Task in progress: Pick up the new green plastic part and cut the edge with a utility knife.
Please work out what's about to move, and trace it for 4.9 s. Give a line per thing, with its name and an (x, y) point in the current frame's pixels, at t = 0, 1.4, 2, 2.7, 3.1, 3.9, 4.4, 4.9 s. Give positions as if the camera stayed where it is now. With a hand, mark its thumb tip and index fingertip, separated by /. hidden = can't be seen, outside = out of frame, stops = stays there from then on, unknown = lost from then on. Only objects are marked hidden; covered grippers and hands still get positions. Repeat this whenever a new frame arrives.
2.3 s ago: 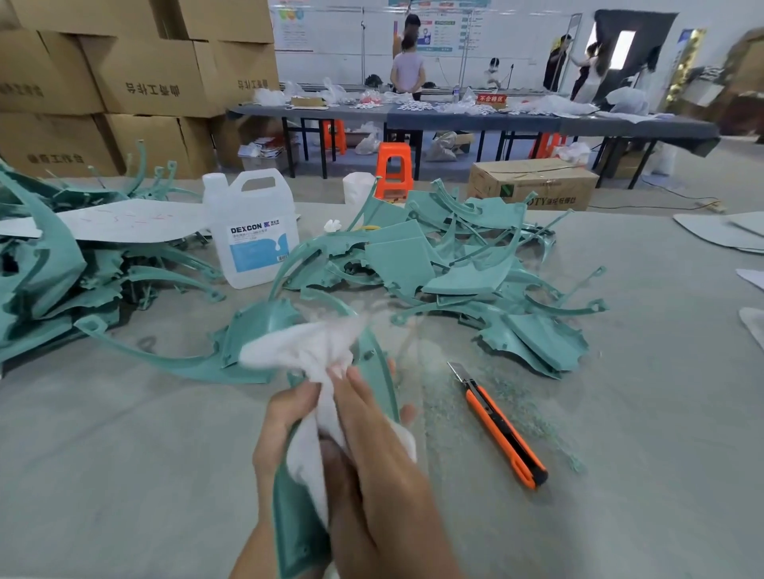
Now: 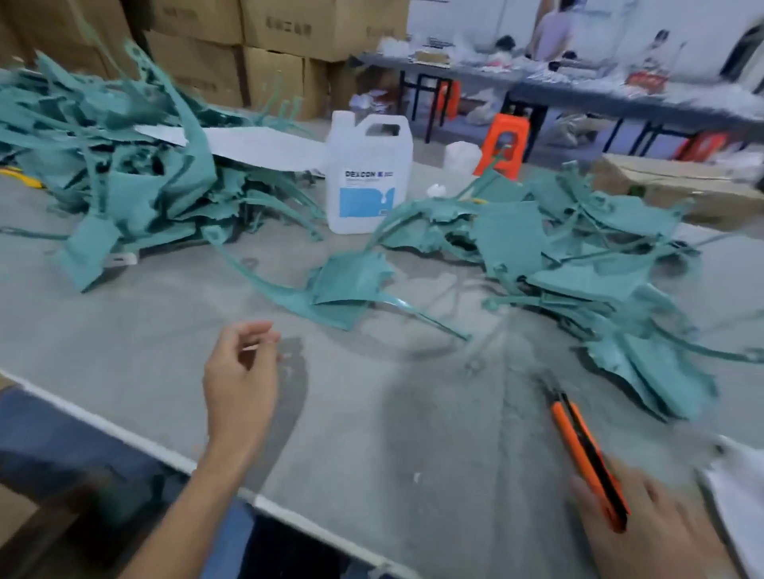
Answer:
green plastic part: (352, 278) (362, 409) (411, 366) (433, 400) (439, 400) (442, 392) (435, 397) (443, 397)
orange utility knife: hidden (575, 464) (583, 457) (505, 455) (523, 431) (584, 394) (517, 423) (577, 371)

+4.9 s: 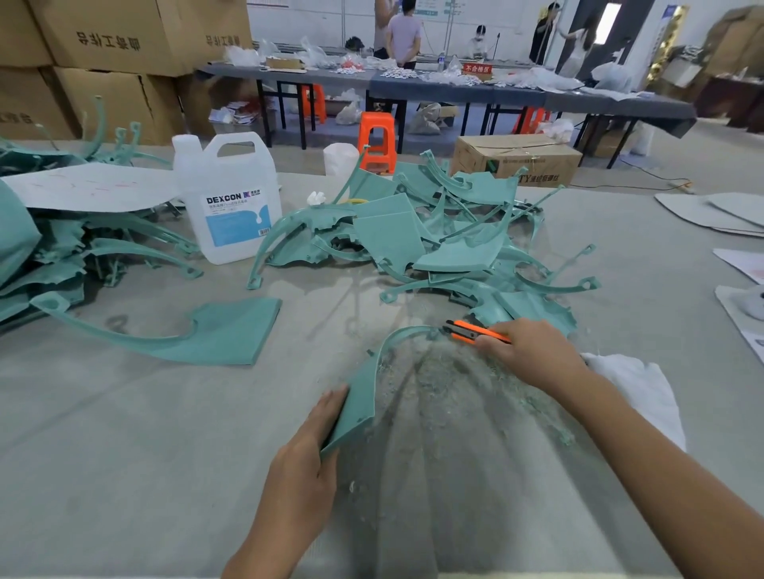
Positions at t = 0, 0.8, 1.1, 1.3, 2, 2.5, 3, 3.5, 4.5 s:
green plastic part: (359, 400) (331, 374) (337, 388) (341, 390) (334, 393) (325, 432) (350, 413) (350, 414) (344, 414)
orange utility knife: (477, 333) (433, 374) (484, 337) (422, 350) (478, 350) (503, 361) (431, 419) (462, 360) (491, 369)
left hand: (334, 439)/(346, 386) (324, 417)/(328, 397) (327, 419)/(328, 381) (334, 421)/(333, 381) (330, 420)/(331, 381) (321, 459)/(282, 407) (384, 423)/(340, 381) (383, 422)/(342, 384) (376, 425)/(337, 384)
right hand: (478, 335)/(493, 352) (443, 378)/(442, 389) (492, 347)/(492, 370) (436, 361)/(433, 356) (481, 354)/(486, 369) (507, 387)/(508, 382) (438, 441)/(423, 399) (467, 377)/(467, 349) (491, 391)/(489, 364)

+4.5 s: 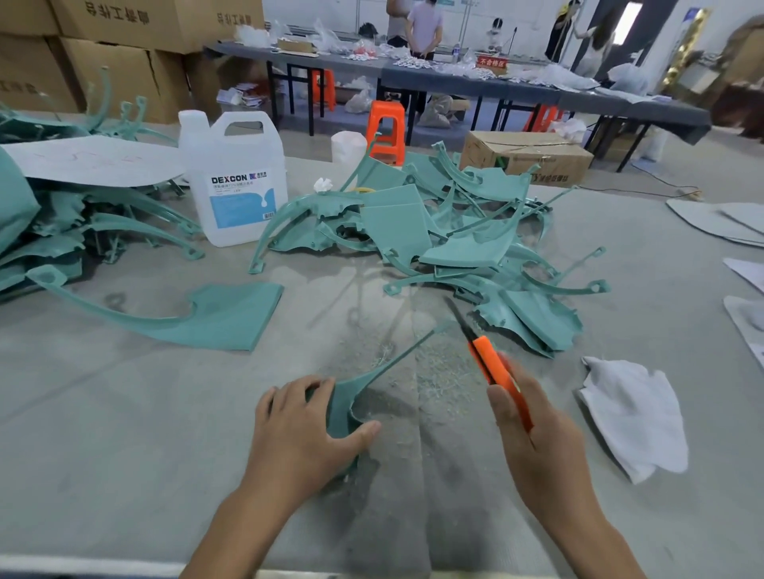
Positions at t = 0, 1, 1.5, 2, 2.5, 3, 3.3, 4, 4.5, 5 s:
green plastic part: (341, 406) (246, 417) (225, 391) (245, 353) (244, 354) (244, 356) (301, 419) (346, 401) (371, 382) (372, 383)
orange utility knife: (495, 368) (446, 344) (498, 356) (455, 392) (454, 390) (450, 403) (494, 396) (484, 410) (440, 414) (439, 409)
left hand: (374, 418)/(335, 375) (391, 406)/(404, 390) (385, 380)/(387, 377) (387, 374)/(386, 381) (386, 374)/(389, 377) (384, 376)/(386, 379) (432, 339)/(432, 334) (380, 439)/(338, 380) (400, 416)/(361, 377) (398, 416)/(362, 386)
right hand: (495, 391)/(493, 362) (435, 399)/(439, 378) (483, 398)/(489, 390) (454, 408)/(451, 370) (454, 408)/(448, 379) (454, 414)/(446, 416) (495, 416)/(483, 408) (480, 431)/(491, 419) (449, 435)/(452, 422) (448, 434)/(455, 425)

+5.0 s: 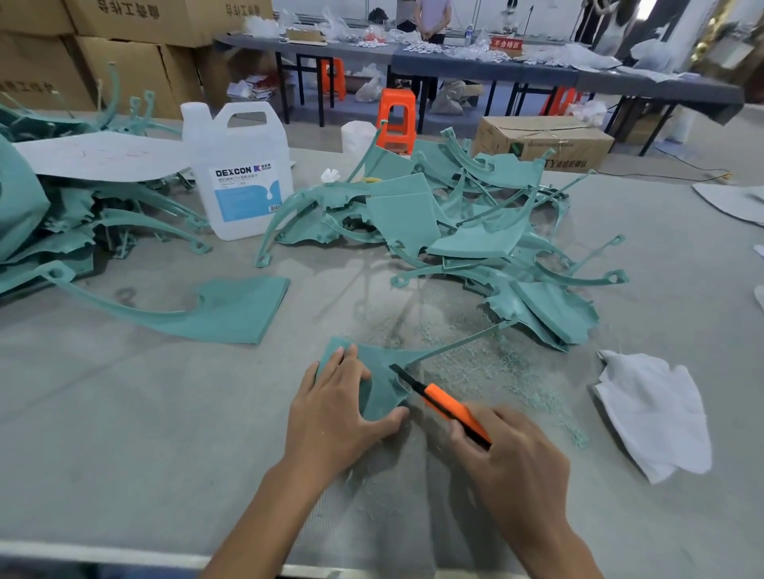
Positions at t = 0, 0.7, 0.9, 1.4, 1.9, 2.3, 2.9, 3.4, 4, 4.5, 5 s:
green plastic part: (378, 377) (379, 374) (380, 374) (368, 381) (368, 379) (370, 381) (368, 382) (370, 369) (373, 365) (390, 345) (385, 350)
orange utility knife: (446, 405) (450, 402) (457, 400) (451, 418) (448, 429) (454, 420) (455, 418) (454, 424) (472, 397) (449, 411) (456, 400)
left hand: (404, 411)/(368, 380) (406, 412)/(369, 386) (408, 408)/(370, 389) (387, 427)/(365, 371) (391, 427)/(365, 371) (391, 426)/(358, 374) (380, 425)/(359, 374) (373, 406)/(358, 362) (364, 411)/(347, 385) (373, 389)/(369, 363) (376, 387)/(366, 363)
right hand: (456, 430)/(463, 421) (455, 429)/(461, 414) (462, 426)/(470, 411) (463, 442)/(467, 432) (461, 445)/(465, 437) (462, 444)/(470, 439) (469, 437)/(470, 430) (469, 445)/(472, 438) (480, 419)/(480, 407) (459, 434)/(464, 421) (465, 418)/(470, 412)

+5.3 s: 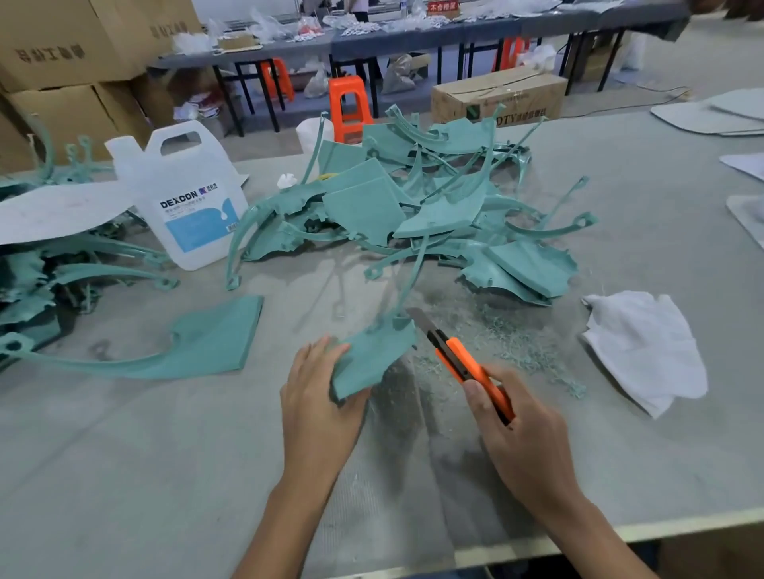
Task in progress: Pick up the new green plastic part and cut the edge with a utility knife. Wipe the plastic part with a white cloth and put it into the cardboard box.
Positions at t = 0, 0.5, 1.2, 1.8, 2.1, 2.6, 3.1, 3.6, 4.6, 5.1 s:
green plastic part: (372, 355) (396, 348) (377, 338) (340, 306) (257, 261) (360, 349) (356, 356) (357, 358) (327, 366) (318, 373)
white cloth: (646, 347) (646, 347) (646, 347) (646, 347) (646, 347) (646, 347) (646, 347) (646, 347) (617, 328) (453, 348)
orange utility knife: (466, 364) (461, 388) (471, 379) (498, 352) (496, 353) (425, 406) (389, 399) (420, 408) (518, 392) (518, 392)
left hand: (366, 381)/(349, 351) (366, 388)/(374, 351) (355, 378)/(356, 365) (311, 350)/(306, 331) (188, 235)/(151, 200) (334, 303)/(335, 280) (340, 323)/(350, 273) (344, 328)/(330, 321) (299, 388)/(314, 382) (323, 358)/(338, 356)
right hand: (474, 391)/(474, 377) (471, 413)/(474, 379) (476, 406)/(475, 370) (495, 380)/(493, 356) (496, 373)/(493, 355) (412, 420)/(414, 382) (372, 417)/(371, 360) (408, 412)/(404, 378) (614, 353)/(638, 326) (462, 350)/(459, 356)

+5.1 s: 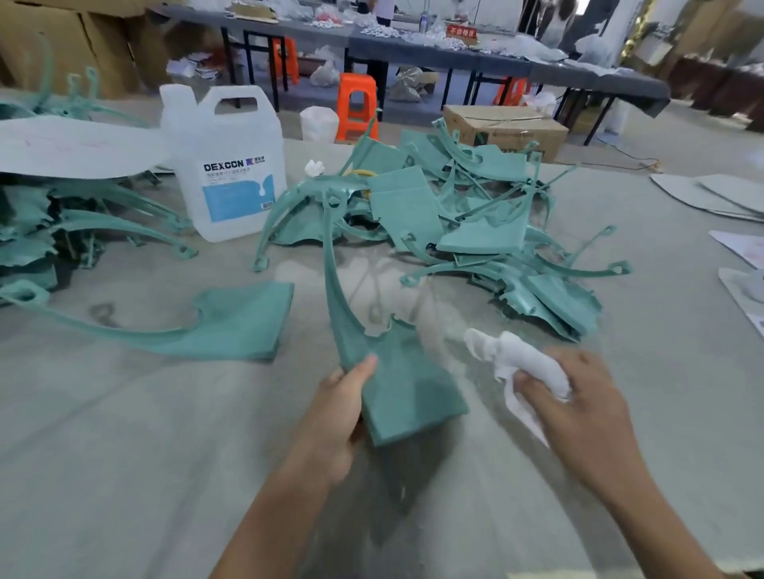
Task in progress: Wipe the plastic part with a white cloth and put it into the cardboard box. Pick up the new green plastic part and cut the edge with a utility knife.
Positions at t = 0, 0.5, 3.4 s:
green plastic part: (396, 380) (414, 414) outside
white cloth: (525, 372) (441, 351) hidden
left hand: (378, 361)/(391, 362) (381, 364)/(446, 358) outside
right hand: (525, 375)/(527, 381) (441, 369)/(433, 350) unknown

